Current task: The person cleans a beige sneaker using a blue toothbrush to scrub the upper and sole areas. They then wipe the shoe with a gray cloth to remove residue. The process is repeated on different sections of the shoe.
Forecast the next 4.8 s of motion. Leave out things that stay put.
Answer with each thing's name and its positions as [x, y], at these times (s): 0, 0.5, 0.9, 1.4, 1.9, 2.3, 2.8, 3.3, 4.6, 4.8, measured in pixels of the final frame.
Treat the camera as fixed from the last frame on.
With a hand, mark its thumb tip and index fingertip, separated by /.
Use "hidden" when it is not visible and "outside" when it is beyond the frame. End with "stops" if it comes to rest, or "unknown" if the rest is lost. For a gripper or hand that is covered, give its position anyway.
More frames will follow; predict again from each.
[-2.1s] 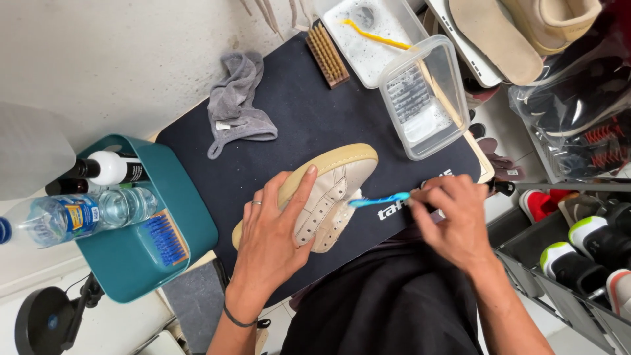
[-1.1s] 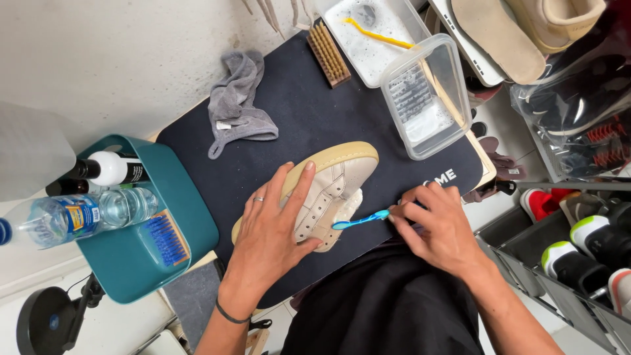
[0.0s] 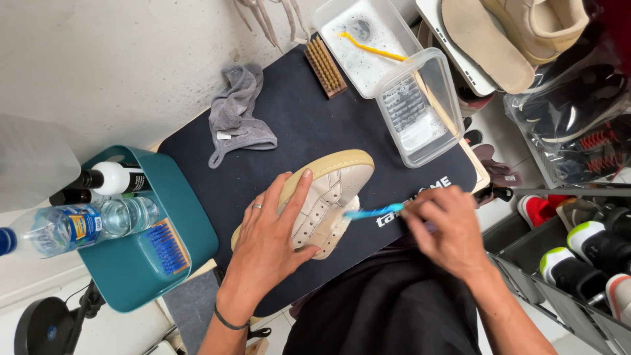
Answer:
blue toothbrush: [385, 210] [380, 212] [372, 219] [371, 219] [373, 225] [389, 207] [388, 203] [387, 203] [384, 209] [378, 221]
left hand: [316, 251]/[307, 173] [315, 250]/[309, 175] [316, 252]/[308, 175] [316, 252]/[308, 175] [316, 252]/[306, 169] [315, 252]/[305, 168] [315, 253]/[304, 167] [315, 253]/[304, 171] [315, 245]/[303, 172] [315, 227]/[302, 171]
right hand: [405, 211]/[410, 213] [399, 212]/[403, 213] [389, 219]/[396, 221] [389, 218]/[393, 218] [390, 226]/[397, 228] [409, 208]/[413, 211] [409, 204]/[414, 207] [409, 204]/[414, 208] [402, 213]/[407, 214] [393, 223]/[399, 224]

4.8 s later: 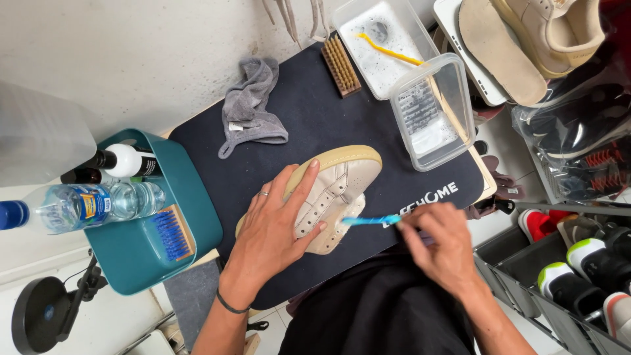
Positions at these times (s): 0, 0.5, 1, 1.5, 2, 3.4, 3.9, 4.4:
blue toothbrush: [385, 220] [378, 227] [374, 234] [378, 228] [386, 216] [378, 226] [391, 213] [394, 209]
left hand: [323, 221]/[315, 165] [326, 221]/[326, 185] [329, 259]/[322, 181] stops
right hand: [400, 223]/[406, 225] [395, 232]/[400, 232] [390, 236]/[393, 236] [394, 233]/[401, 234] [402, 222]/[410, 226] [396, 231]/[405, 234] [406, 219]/[416, 224] [412, 215]/[421, 219]

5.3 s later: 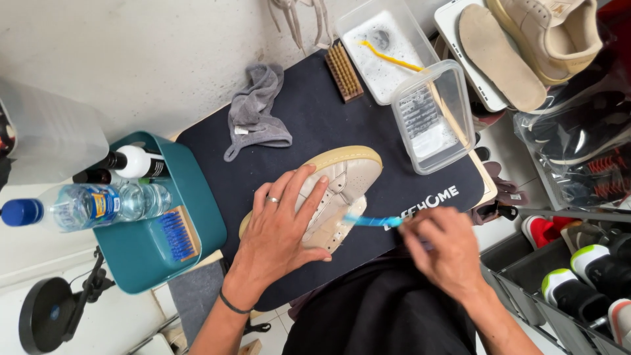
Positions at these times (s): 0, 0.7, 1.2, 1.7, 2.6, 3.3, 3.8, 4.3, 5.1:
beige sneaker: [317, 199] [318, 199] [317, 200] [317, 200] [321, 199] [318, 203] [310, 200] [291, 208] [260, 218]
blue toothbrush: [385, 222] [396, 209] [392, 210] [385, 221] [471, 126] [425, 30] [410, 46] [364, 60] [364, 60]
gray cloth: [255, 112] [255, 112] [255, 112] [255, 112] [255, 112] [255, 112] [255, 112] [255, 112] [280, 113]
left hand: [328, 263]/[325, 180] [327, 262]/[324, 180] [327, 263]/[325, 181] [326, 263]/[325, 181] [333, 237]/[322, 175] [291, 215]/[306, 169] [283, 193]/[297, 170] [266, 207]/[278, 178] [239, 225]/[237, 194]
right hand: [403, 228]/[410, 230] [413, 216]/[420, 218] [410, 217]/[418, 218] [403, 225]/[412, 229] [500, 142]/[505, 132] [443, 36]/[444, 30] [443, 42]/[445, 45] [330, 96]/[330, 93] [301, 107]/[325, 110]

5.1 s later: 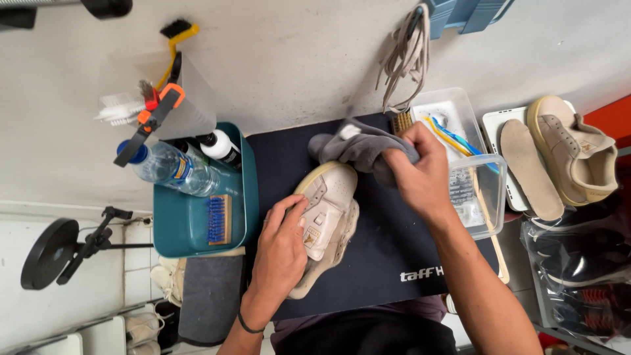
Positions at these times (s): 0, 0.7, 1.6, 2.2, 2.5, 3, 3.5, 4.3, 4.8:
beige sneaker: [317, 225] [311, 216] [323, 219] [327, 216] [331, 218] stops
gray cloth: [365, 148] [355, 188] [358, 187] [357, 185] [360, 186] [362, 192] stops
left hand: [297, 225]/[306, 198] [292, 225]/[295, 197] [334, 244]/[301, 189] [342, 243]/[309, 197] [349, 244]/[315, 199] [349, 250]/[318, 202] stops
right hand: [390, 149]/[411, 157] [358, 200]/[362, 216] [352, 199]/[353, 205] [354, 189]/[355, 199] [362, 187]/[356, 197] [355, 212]/[357, 212] [358, 217]/[355, 216] [351, 223]/[361, 223] [371, 205]/[365, 210]

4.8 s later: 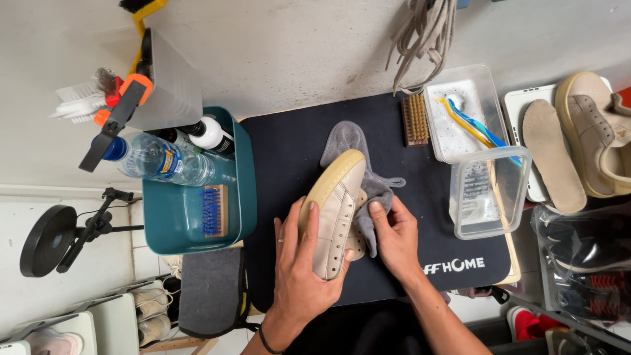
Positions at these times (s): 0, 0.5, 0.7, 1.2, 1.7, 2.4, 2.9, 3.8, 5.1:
beige sneaker: [332, 217] [331, 216] [332, 218] [338, 224] [317, 221] [322, 222] [321, 221] [331, 226] [327, 224]
gray cloth: [370, 183] [370, 183] [376, 178] [382, 189] [384, 196] [363, 204] [360, 206] [364, 214] [364, 206]
left hand: [350, 250]/[315, 205] [348, 253]/[314, 206] [348, 255]/[311, 207] [349, 261]/[318, 211] [330, 254]/[288, 213] [346, 259]/[304, 218] [345, 258]/[301, 218] [365, 278]/[314, 218] [355, 265]/[307, 222]
right hand: [374, 202]/[367, 206] [370, 194]/[369, 211] [389, 188]/[379, 190] [389, 208]/[379, 205] [406, 205]/[399, 190] [355, 206]/[357, 215] [371, 201]/[364, 187] [363, 206]/[364, 206] [359, 212]/[357, 215]

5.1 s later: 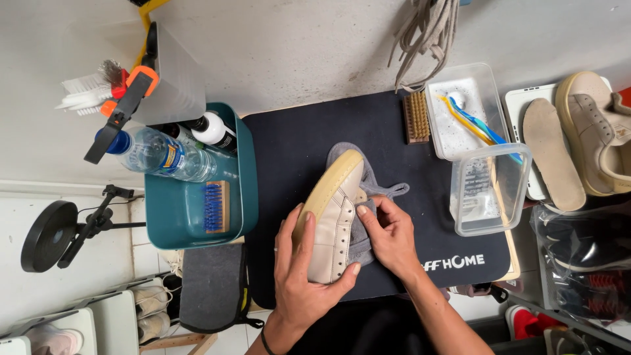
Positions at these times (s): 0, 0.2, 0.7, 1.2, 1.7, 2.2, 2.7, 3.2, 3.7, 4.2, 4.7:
beige sneaker: [328, 219] [331, 219] [325, 216] [324, 216] [311, 218] [301, 222] [327, 215] [352, 209] [341, 200] [348, 201] [349, 206]
gray cloth: [365, 202] [367, 204] [367, 207] [368, 209] [363, 209] [358, 118] [351, 119] stops
left hand: [356, 260]/[309, 217] [360, 263]/[314, 219] [351, 258]/[302, 214] [351, 257]/[304, 215] [333, 258]/[282, 216] [317, 259]/[265, 217] [340, 254]/[303, 203] [348, 243]/[355, 183] [355, 229]/[344, 178] [369, 235]/[352, 185] [374, 238]/[355, 189]
right hand: [360, 208]/[358, 211] [360, 212]/[360, 211] [359, 226]/[356, 217] [366, 221]/[359, 220] [379, 192]/[378, 208] [358, 141]/[365, 132] [364, 205]/[360, 200] [382, 216]/[384, 214] [379, 214]/[383, 214] [416, 224]/[415, 226] [505, 119]/[501, 122]

